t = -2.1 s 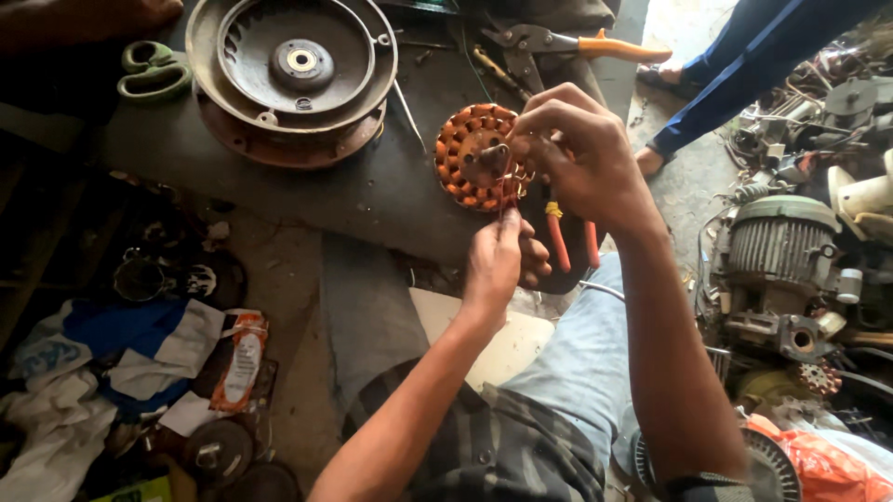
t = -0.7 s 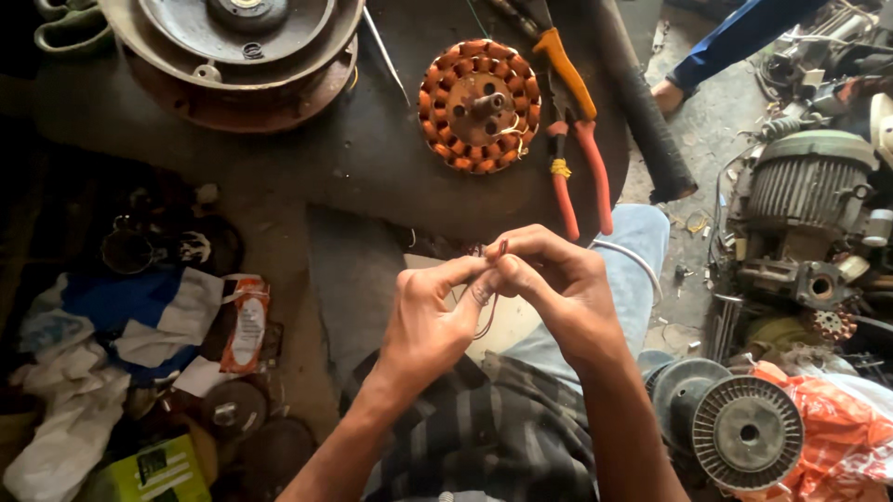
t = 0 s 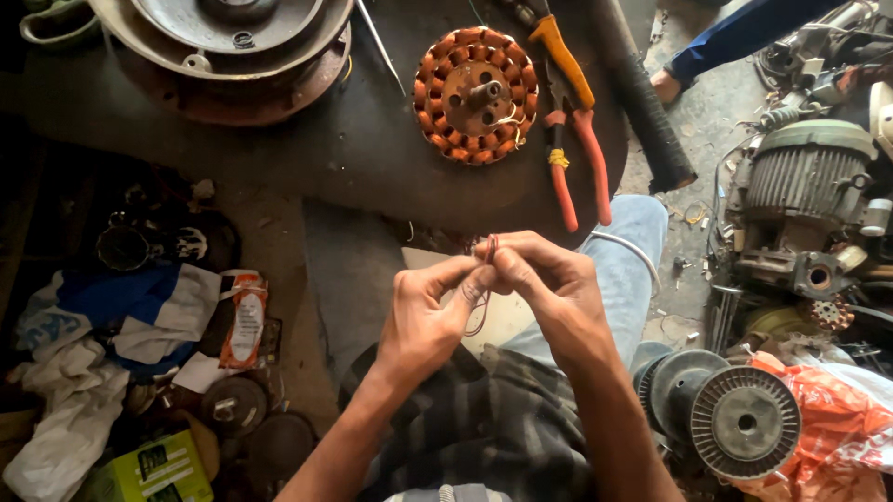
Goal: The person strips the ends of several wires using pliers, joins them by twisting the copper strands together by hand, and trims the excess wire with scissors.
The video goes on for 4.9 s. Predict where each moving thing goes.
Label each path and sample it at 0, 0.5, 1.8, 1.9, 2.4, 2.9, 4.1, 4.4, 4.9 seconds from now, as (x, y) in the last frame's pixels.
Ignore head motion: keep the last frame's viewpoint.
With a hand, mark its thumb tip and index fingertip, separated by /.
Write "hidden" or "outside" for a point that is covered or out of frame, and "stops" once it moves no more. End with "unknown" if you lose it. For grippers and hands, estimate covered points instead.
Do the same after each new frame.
bunch of thin red and black wires: (483, 279) (422, 255) (452, 293) (455, 314) (474, 309) (460, 286) stops
left hand: (488, 273)/(493, 262) (397, 234)/(424, 228) (336, 277)/(328, 246) (385, 296)/(390, 249) (487, 322)/(496, 306) (460, 291)/(475, 308) (442, 263)/(478, 278) (447, 263)/(474, 277) (464, 270)/(490, 274)
right hand: (502, 257)/(486, 252) (444, 316)/(472, 272) (501, 305)/(489, 284) (500, 322)/(481, 300) (515, 323)/(483, 301) (499, 271)/(490, 251) (475, 260)/(475, 246) (472, 263)/(475, 249) (480, 261)/(482, 246)

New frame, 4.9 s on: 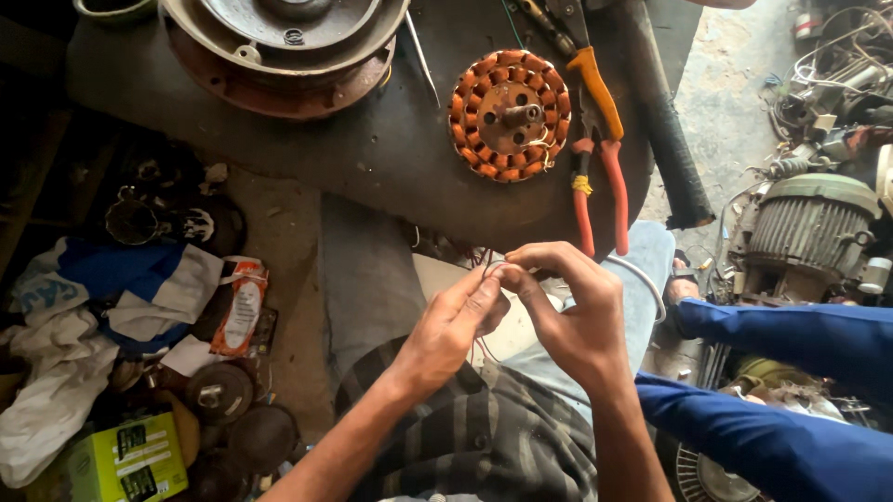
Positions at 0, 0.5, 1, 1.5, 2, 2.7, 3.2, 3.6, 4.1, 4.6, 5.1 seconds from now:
bunch of thin red and black wires: (488, 296) (484, 284) (475, 296) (465, 293) (442, 301) (443, 250) (438, 238) (446, 242) (445, 246) (444, 249) (445, 258)
orange-handled metal snips: (594, 20) (594, 20) (594, 20) (594, 20) (607, 3) (536, 296) (487, 313) (489, 316) (489, 321) (485, 318) (597, 270)
left hand: (492, 280)/(515, 287) (485, 267)/(496, 294) (458, 262)/(473, 293) (450, 264)/(463, 289) (426, 268)/(435, 300) (419, 206)/(434, 233) (424, 200)/(444, 213) (430, 204)/(450, 214) (428, 206)/(450, 218) (424, 207)/(445, 221) (417, 214)/(437, 237)
right hand: (509, 273)/(514, 259) (513, 266)/(508, 257) (493, 273)/(492, 262) (590, 188)/(600, 173) (581, 96)/outside (556, 353)/(554, 292) (509, 375)/(485, 326) (507, 375)/(485, 328) (501, 379)/(488, 324) (489, 377)/(490, 323) (576, 332)/(605, 263)

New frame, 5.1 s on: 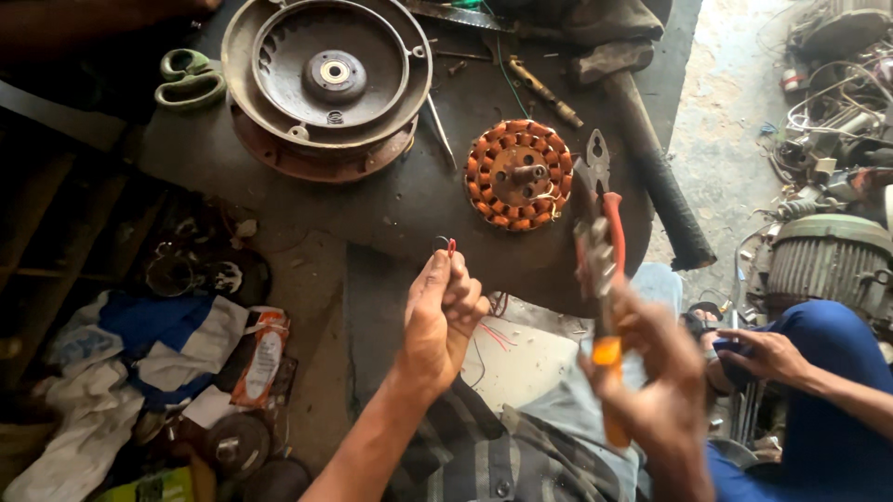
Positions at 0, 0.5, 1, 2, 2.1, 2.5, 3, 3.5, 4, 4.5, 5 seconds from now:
bunch of thin red and black wires: (463, 293) (476, 328) (496, 313) (479, 322) (483, 332) (489, 326) (516, 338) (456, 301) (468, 323) (468, 313) (511, 332)
orange-handled metal snips: (603, 300) (639, 91) (630, 66) stops
single red wire piece: hidden hidden hidden hidden (558, 37) (530, 21) stops
left hand: (437, 254)/(455, 274) (457, 292)/(472, 320) (475, 274)/(489, 311) (472, 299)/(487, 331) (473, 305)/(488, 336) (484, 315)/(504, 342) (515, 329)/(527, 358) (426, 271)/(448, 296) (426, 282)/(451, 296) (363, 270)/(382, 271) (510, 340)/(517, 332)
right hand: (588, 360)/(610, 295) (625, 148)/(663, 90) (556, 246)/(557, 225) (715, 65)/(722, 65) outside (533, 315)/(524, 293) (540, 307)/(540, 312) (492, 366)/(501, 327) (507, 346)/(506, 335) (521, 338)/(522, 330) (531, 341)/(532, 308)

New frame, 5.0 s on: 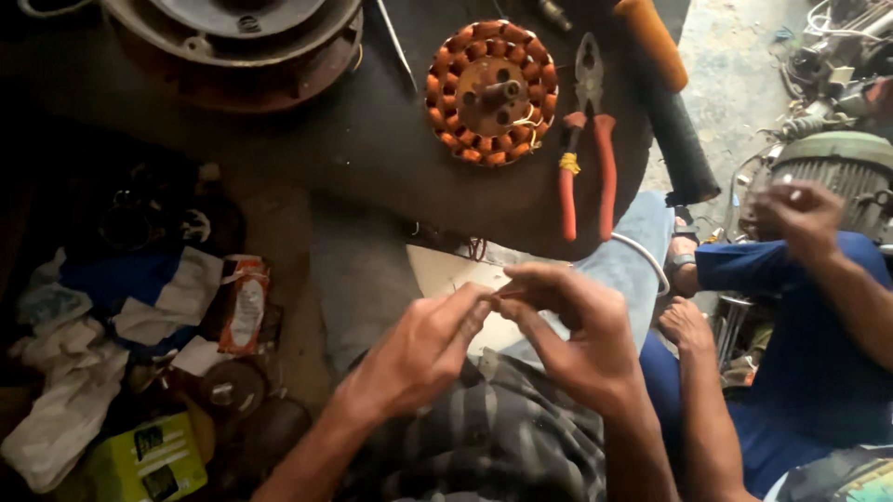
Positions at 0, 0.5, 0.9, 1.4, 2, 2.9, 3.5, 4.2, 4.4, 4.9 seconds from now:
bunch of thin red and black wires: (488, 300) (488, 305) (486, 286) (489, 285) (486, 293) (491, 286) (493, 291) (39, 101) (58, 108) (121, 301)
green-handled scissors: (59, 6) (59, 6) (59, 6) (59, 6) (59, 6) (59, 6) (59, 6) outside (134, 2) (116, 239)
left hand: (487, 309)/(495, 299) (484, 317)/(499, 311) (473, 301)/(495, 298) (474, 304)/(497, 307) (479, 307)/(495, 312) (486, 304)/(499, 303) (474, 313)/(486, 314) (119, 61)/(124, 49) (148, 75)/(152, 48) (126, 315)/(128, 315)
right hand: (511, 308)/(513, 272) (507, 306)/(513, 268) (501, 295)/(513, 248) (496, 298)/(517, 249) (493, 299)/(515, 249) (504, 302)/(509, 276) (517, 297)/(516, 277) (470, 302)/(470, 294) (469, 307)/(469, 302) (434, 331)/(431, 321)

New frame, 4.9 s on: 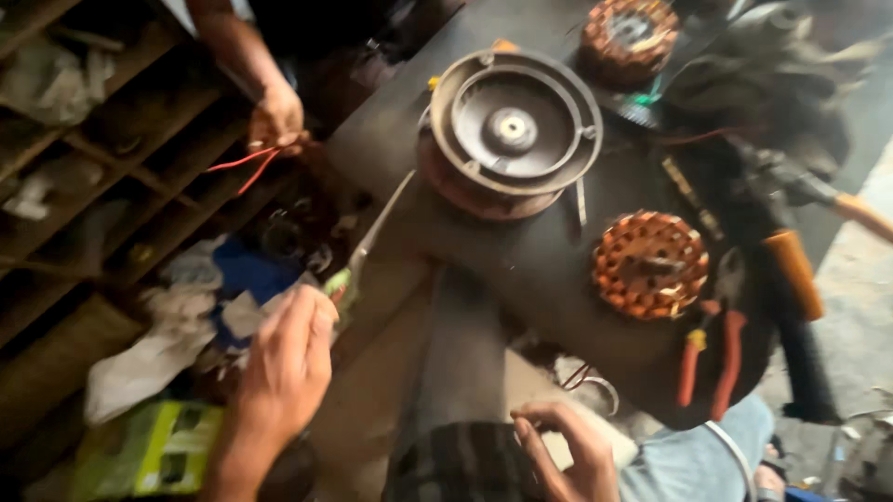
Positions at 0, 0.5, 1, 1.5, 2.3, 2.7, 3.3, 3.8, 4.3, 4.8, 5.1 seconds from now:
bunch of thin red and black wires: (332, 300) (491, 377) (568, 402) (569, 450) (566, 410) (570, 412) (547, 422) (543, 418) (554, 415) (554, 396) (554, 396)
green-handled scissors: (357, 258) (555, 344) (644, 410) (629, 393) (646, 427) (625, 399) (580, 446) (576, 430) (585, 407) (583, 390) (580, 388)
left hand: (332, 311)/(330, 312) (481, 369)/(486, 388) (568, 402)/(578, 421) (560, 455)/(576, 462) (559, 406)/(558, 410) (568, 411)/(563, 416) (548, 408)/(536, 428) (545, 406)/(550, 420) (552, 388)/(560, 394) (548, 370)/(561, 373) (547, 367)/(556, 373)
right hand: (523, 424)/(522, 413) (577, 425)/(567, 413) (601, 465)/(588, 415) (585, 456)/(597, 415) (588, 469)/(611, 438) (572, 429)/(594, 415) outside/(587, 466) (575, 478)/(598, 456) (589, 453)/(611, 429) (589, 439)/(607, 412) (588, 439)/(603, 410)

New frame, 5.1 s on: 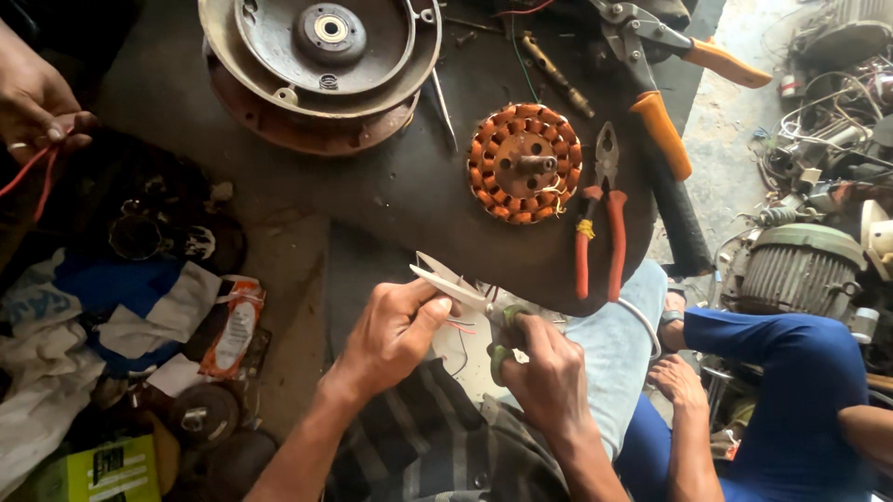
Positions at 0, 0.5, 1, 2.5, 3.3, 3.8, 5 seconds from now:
bunch of thin red and black wires: (458, 328) (451, 344) (447, 358) (462, 327) (467, 334) (458, 328) (454, 340)
green-handled scissors: (488, 308) (507, 311) (493, 291) (521, 283) (519, 298) (505, 346) (485, 332)
left hand: (442, 302)/(456, 303) (439, 318)/(446, 332) (431, 349)/(438, 356) (447, 322)/(466, 332) (462, 324)/(465, 325) (455, 325)/(459, 325) (448, 326)/(457, 319)
right hand: (507, 352)/(514, 321) (479, 334)/(489, 311) (460, 326)/(477, 313) (475, 327)/(493, 312) (471, 345)/(488, 329) (491, 393)/(507, 365) (490, 367)/(504, 346)

